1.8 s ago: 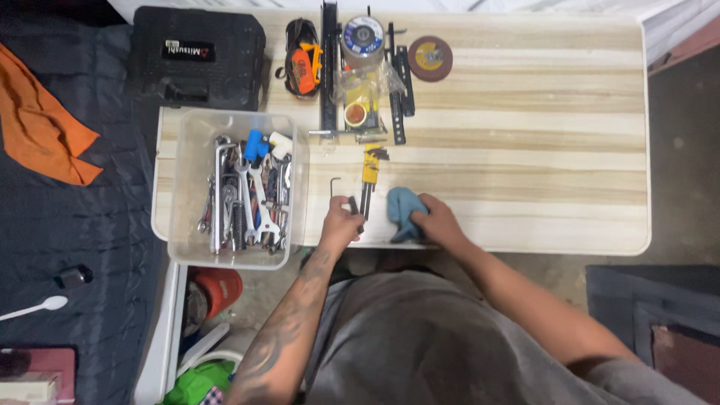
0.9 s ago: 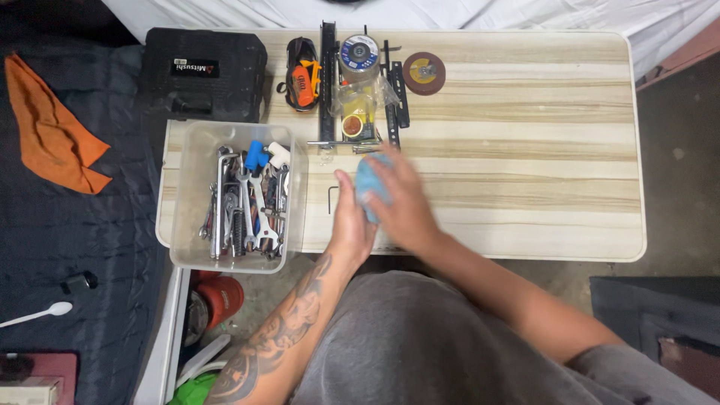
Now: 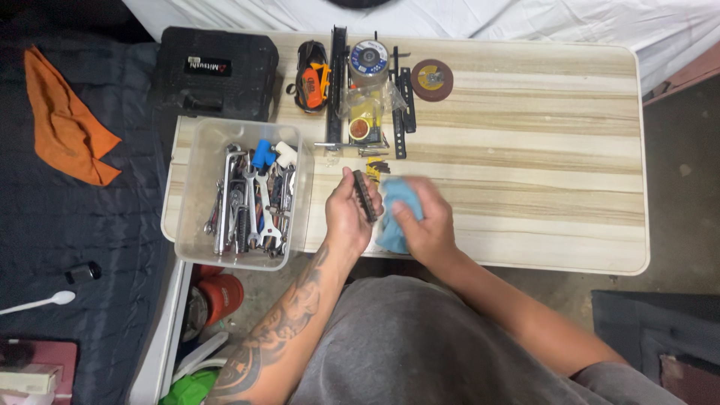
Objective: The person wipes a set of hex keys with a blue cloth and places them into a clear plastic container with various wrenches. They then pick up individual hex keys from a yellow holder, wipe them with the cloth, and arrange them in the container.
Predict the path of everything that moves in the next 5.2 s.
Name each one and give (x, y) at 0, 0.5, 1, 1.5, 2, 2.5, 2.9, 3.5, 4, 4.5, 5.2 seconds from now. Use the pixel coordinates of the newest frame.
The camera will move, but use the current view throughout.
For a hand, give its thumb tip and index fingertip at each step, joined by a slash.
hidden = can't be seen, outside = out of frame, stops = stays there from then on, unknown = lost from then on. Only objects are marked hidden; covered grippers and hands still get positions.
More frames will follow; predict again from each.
blue cloth: (397, 214) (411, 168) (375, 204) (379, 211) (375, 203) (394, 203) (403, 218) (394, 206) (402, 199) (406, 209) (425, 213)
black screwdriver bit holder: (364, 196) (364, 211) (342, 192) (362, 227) (373, 217) (384, 206) (395, 205) (395, 215) (395, 222) (379, 208) (313, 199)
left hand: (344, 164)/(364, 179) (353, 182)/(380, 195) (318, 169)/(368, 161) (341, 171)/(389, 193) (359, 170)/(390, 165) (368, 172)/(391, 156) (400, 195)/(399, 188) (399, 219)/(401, 205) (388, 200)/(399, 206) (370, 195)/(381, 199) (311, 213)/(306, 201)
right hand: (392, 200)/(392, 180) (419, 154)/(421, 135) (363, 241)/(354, 220) (379, 206)/(373, 185) (366, 211)/(377, 180) (410, 166)/(395, 170) (412, 167)/(402, 191) (397, 177)/(397, 195) (404, 169)/(406, 186) (402, 178)/(406, 182) (315, 198)/(316, 193)

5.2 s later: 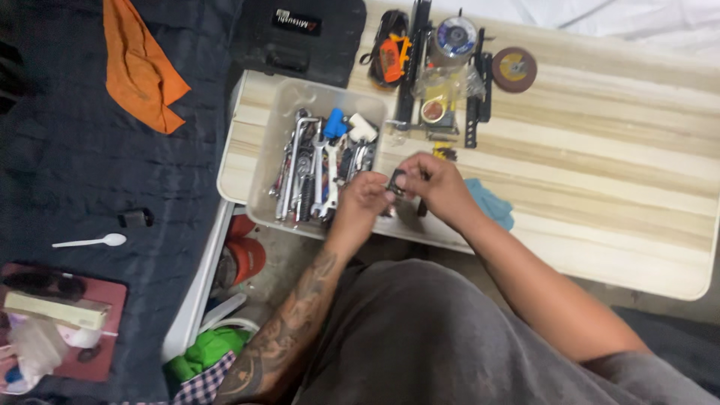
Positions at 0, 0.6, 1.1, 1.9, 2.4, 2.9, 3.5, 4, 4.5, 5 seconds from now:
blue cloth: (491, 205) (491, 205) (491, 205) (491, 205) (456, 212) (455, 191) (463, 204) (476, 197) (476, 195) (481, 207)
black screwdriver bit holder: (396, 182) (324, 183) (320, 185) (313, 188) stops
small black hex key: (395, 183) (395, 183) (395, 183) (395, 183) (395, 183) (420, 167) hidden hidden hidden hidden
left hand: (392, 195)/(388, 183) (313, 216)/(311, 206) (313, 216)/(312, 210) (413, 205)/(415, 198) (400, 193)/(388, 188) (422, 189)/(425, 187) (451, 199)/(456, 188) (457, 177)/(466, 179) (465, 169)/(461, 165) (456, 176)/(458, 186)
right hand: (402, 182)/(402, 176) (330, 173)/(332, 169) (317, 179)/(321, 170) (428, 198)/(434, 188) (464, 211)/(467, 195) (469, 185)/(462, 177) (462, 188)/(466, 182) (507, 161)/(492, 156) (484, 175)/(474, 174) (476, 191)/(468, 180)

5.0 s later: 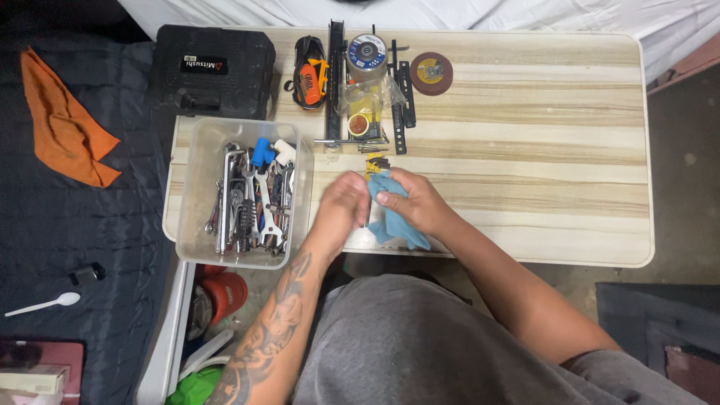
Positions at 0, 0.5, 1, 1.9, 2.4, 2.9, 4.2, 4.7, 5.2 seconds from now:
blue cloth: (394, 210) (393, 228) (386, 187) (388, 223) (390, 222) (392, 206) (440, 183) stops
left hand: (363, 185)/(366, 193) (351, 184)/(351, 191) (363, 193)/(362, 195) (351, 185)/(364, 190) (345, 182)/(356, 185) (387, 200)/(390, 212) (341, 204)/(349, 212) (242, 226)/(244, 216) (245, 242)/(243, 228)
right hand: (378, 196)/(373, 187) (373, 207)/(370, 208) (374, 209)/(371, 183) (375, 206)/(378, 200) (385, 203)/(388, 205) (390, 195)/(390, 176) (359, 189)/(356, 184) (253, 202)/(259, 199) (244, 198)/(247, 195)

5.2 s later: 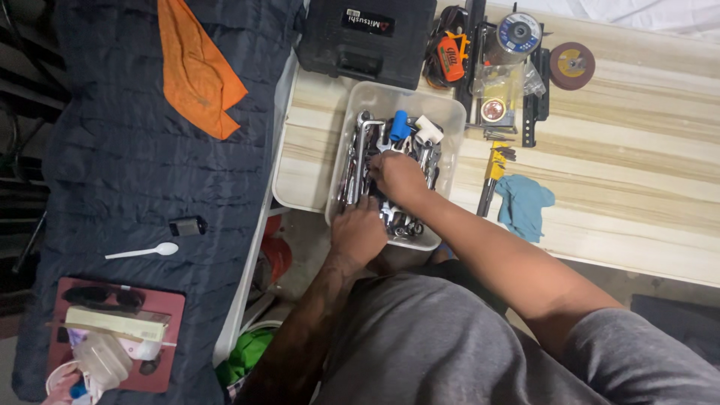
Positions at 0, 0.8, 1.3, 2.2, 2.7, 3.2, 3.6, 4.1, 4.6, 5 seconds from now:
yellow holder with hex keys: (496, 164) (496, 164) (495, 161) (518, 182) (523, 186) (501, 199) (497, 185) (499, 182) (492, 186) (493, 200)
left hand: (378, 220)/(372, 205) (472, 202)/(469, 194) (500, 193)/(477, 175) (516, 202)/(498, 199) (520, 206)/(503, 191) (501, 213)/(487, 198) (496, 189)/(487, 200) (499, 188)/(492, 194) (492, 194)/(486, 200) (491, 205)/(485, 214)
right hand: (374, 174)/(375, 172) (484, 186)/(487, 179) (520, 205)/(525, 197) (543, 181)/(542, 172) (542, 174)/(544, 175) (514, 182)/(508, 180) (510, 184)/(503, 181) (511, 177)/(516, 167) (506, 173)/(508, 169) (528, 136)/(528, 139)

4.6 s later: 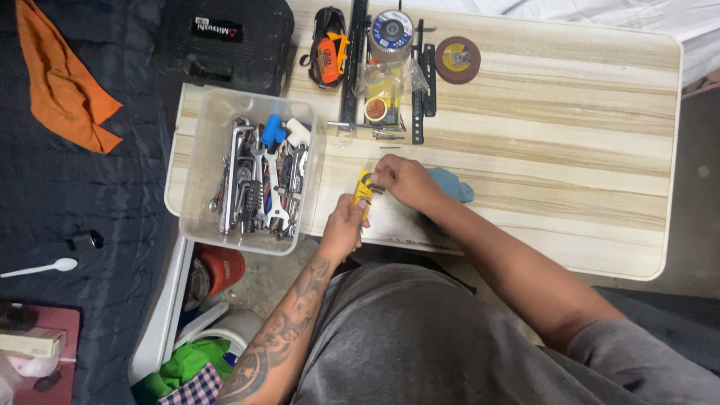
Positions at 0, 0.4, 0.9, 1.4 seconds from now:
yellow holder with hex keys: (363, 194) (364, 207) (347, 221) (351, 205)
long black hex key: (371, 186) (379, 169) (378, 184) (373, 194)
left hand: (361, 201)/(362, 207) (360, 213)/(360, 221) (342, 229)/(345, 237) (344, 212)/(353, 222)
right hand: (375, 179)/(381, 175) (405, 141)/(408, 143) (401, 150)/(402, 152) (384, 161)/(387, 153)

